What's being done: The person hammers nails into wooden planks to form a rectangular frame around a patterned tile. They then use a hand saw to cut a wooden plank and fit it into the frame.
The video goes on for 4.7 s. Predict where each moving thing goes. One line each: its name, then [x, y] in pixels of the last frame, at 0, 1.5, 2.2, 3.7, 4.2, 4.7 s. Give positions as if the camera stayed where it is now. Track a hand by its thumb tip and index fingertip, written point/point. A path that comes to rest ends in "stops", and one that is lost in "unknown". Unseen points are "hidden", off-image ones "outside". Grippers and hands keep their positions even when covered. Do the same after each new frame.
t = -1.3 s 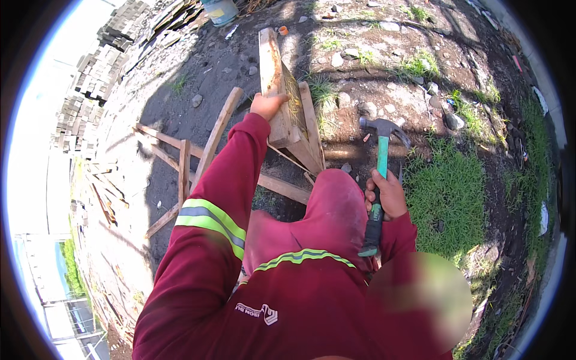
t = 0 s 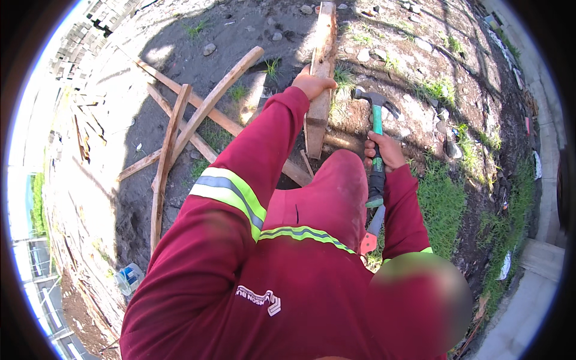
claw hammer with green handle: [377, 121] [371, 67] [341, 82] [351, 77] stops
patterned panel with wooden frame: [321, 81] [330, 85] [314, 106] [327, 74] stops
metal nail: hidden hidden hidden hidden [337, 151] [321, 100]
left hand: [335, 84]/[321, 71] [205, 229]/[210, 233] [350, 231]/[355, 229] [357, 270]/[353, 270] [322, 157]/[334, 152] [322, 105]/[324, 99]
right hand: [370, 131]/[370, 134] [351, 79]/[359, 84] [317, 82]/[327, 92] [327, 91]/[340, 100] [326, 92]/[337, 105] [329, 94]/[336, 102]

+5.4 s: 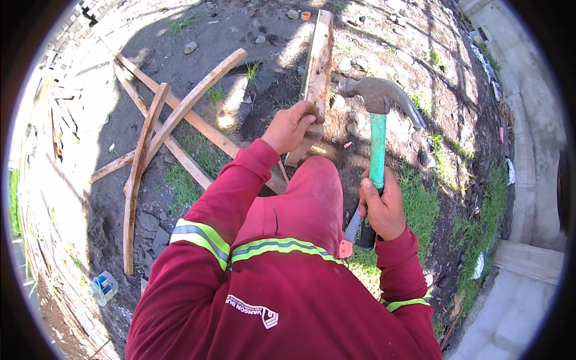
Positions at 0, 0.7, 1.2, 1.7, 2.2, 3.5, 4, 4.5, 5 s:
claw hammer with green handle: [378, 144] [410, 136] [416, 140] [361, 131] [353, 148] [399, 106] [442, 91] [382, 117] [366, 132]
patterned panel with wooden frame: [316, 81] [314, 77] [313, 75] [304, 77] [317, 80] stops
metal nail: [313, 108] [310, 117] [312, 119] [303, 114] [303, 114] [303, 114] hidden hidden hidden
left hand: [309, 117]/[312, 113] [308, 122]/[312, 114] [307, 125]/[312, 116] [309, 143]/[284, 118] [306, 140]/[289, 121] stops
right hand: [363, 178]/[363, 177] [368, 180]/[373, 176] [373, 183]/[374, 184] [353, 169]/[360, 172] [343, 169]/[345, 174] [383, 166]/[387, 164] [394, 162]/[399, 156] [371, 173]/[376, 173] [361, 180]/[367, 178]

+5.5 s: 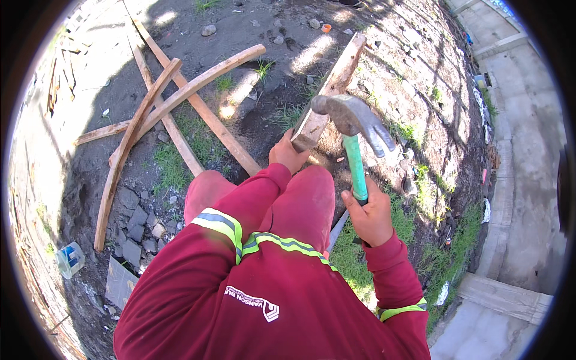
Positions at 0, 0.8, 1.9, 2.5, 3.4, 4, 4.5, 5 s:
claw hammer with green handle: [355, 162] [523, 292] hidden [527, 290] [347, 256] [347, 234] [344, 186] [314, 171]
patterned panel with wooden frame: [333, 88] [330, 94] [331, 96] [330, 95] [333, 120] [296, 147] [289, 147] [289, 147]
left hand: [305, 149]/[294, 130] [307, 153]/[292, 132] [309, 153]/[297, 131] [310, 154]/[297, 131] [329, 157]/[349, 141] [273, 196]/[291, 192] [200, 185]/[200, 176] [177, 278]/[175, 275]
right hand: [353, 194]/[358, 193] [448, 200]/[454, 164] unknown

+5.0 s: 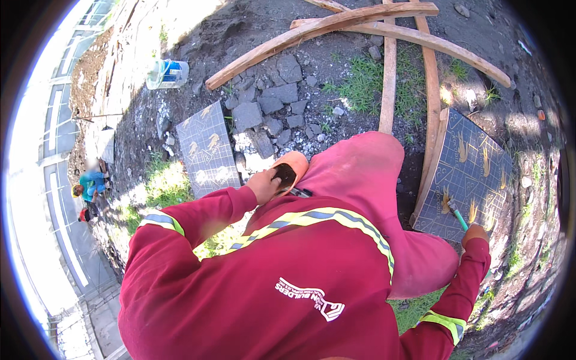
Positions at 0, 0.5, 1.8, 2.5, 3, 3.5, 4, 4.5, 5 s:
claw hammer with green handle: [459, 218] [454, 216] [451, 227] [443, 185] [446, 178] [447, 162] [457, 157] [471, 169] [480, 171]
metal nail: hidden hidden [438, 153] [444, 134] [446, 124] [445, 130] [445, 126] hidden hidden
left hand: [277, 180]/[276, 175] [279, 173]/[277, 166] [436, 152]/[441, 150] [444, 135]/[444, 133] [447, 126]/[446, 123] [443, 129]/[443, 127] [444, 125]/[446, 122] [443, 116]/[436, 108] [443, 116]/[436, 110]
right hand: [468, 238]/[471, 235] [459, 230]/[460, 230] [436, 235]/[437, 239] [421, 195]/[422, 198] [425, 184]/[424, 190] [429, 170]/[430, 177] [439, 165]/[440, 173] [450, 170]/[450, 175] [451, 170]/[450, 175]

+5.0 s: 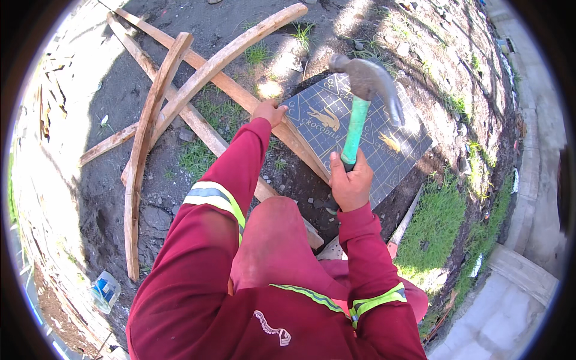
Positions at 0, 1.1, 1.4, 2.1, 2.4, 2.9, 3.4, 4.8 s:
claw hammer with green handle: [356, 124] [404, 179] [400, 204] [395, 175] [432, 177] [419, 198] [409, 207] [357, 219]
patterned panel with wooden frame: [354, 130] [359, 130] [360, 130] [342, 119] [349, 121] stops
left hand: [286, 107]/[276, 108] [293, 104]/[284, 102] [294, 104]/[285, 105] [254, 96]/[250, 92] [212, 225]/[210, 229] [220, 256]/[215, 250] [218, 248]/[218, 246] [335, 178]/[335, 175]
right hand: [332, 160]/[337, 164] [383, 190]/[388, 194] [386, 200]/[383, 205] [379, 183]/[381, 190] [420, 197]/[426, 202] [409, 218]/[412, 222] [400, 226]/[404, 231] [341, 239]/[346, 242]

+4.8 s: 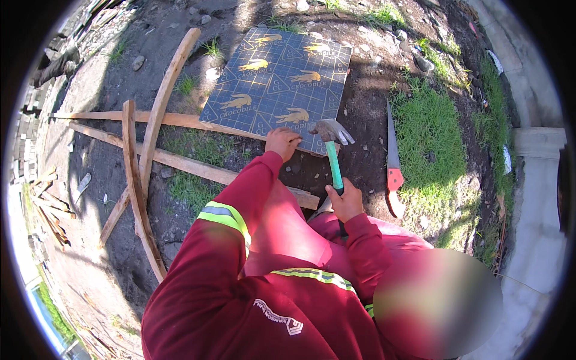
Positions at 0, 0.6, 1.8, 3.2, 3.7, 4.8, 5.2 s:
claw hammer with green handle: [333, 162] [332, 163] [351, 125] [327, 149] [327, 146] stops
left hand: [299, 140]/[298, 138] [304, 143]/[303, 141] [266, 149]/[271, 123] [243, 286]/[247, 284] [248, 275]/[246, 275] [248, 277]/[244, 275] [228, 250]/[226, 242]
right hand: [328, 187]/[336, 188] [326, 185]/[335, 184] [344, 155]/[350, 155] [332, 173]/[337, 169] [329, 170]/[335, 167] stops

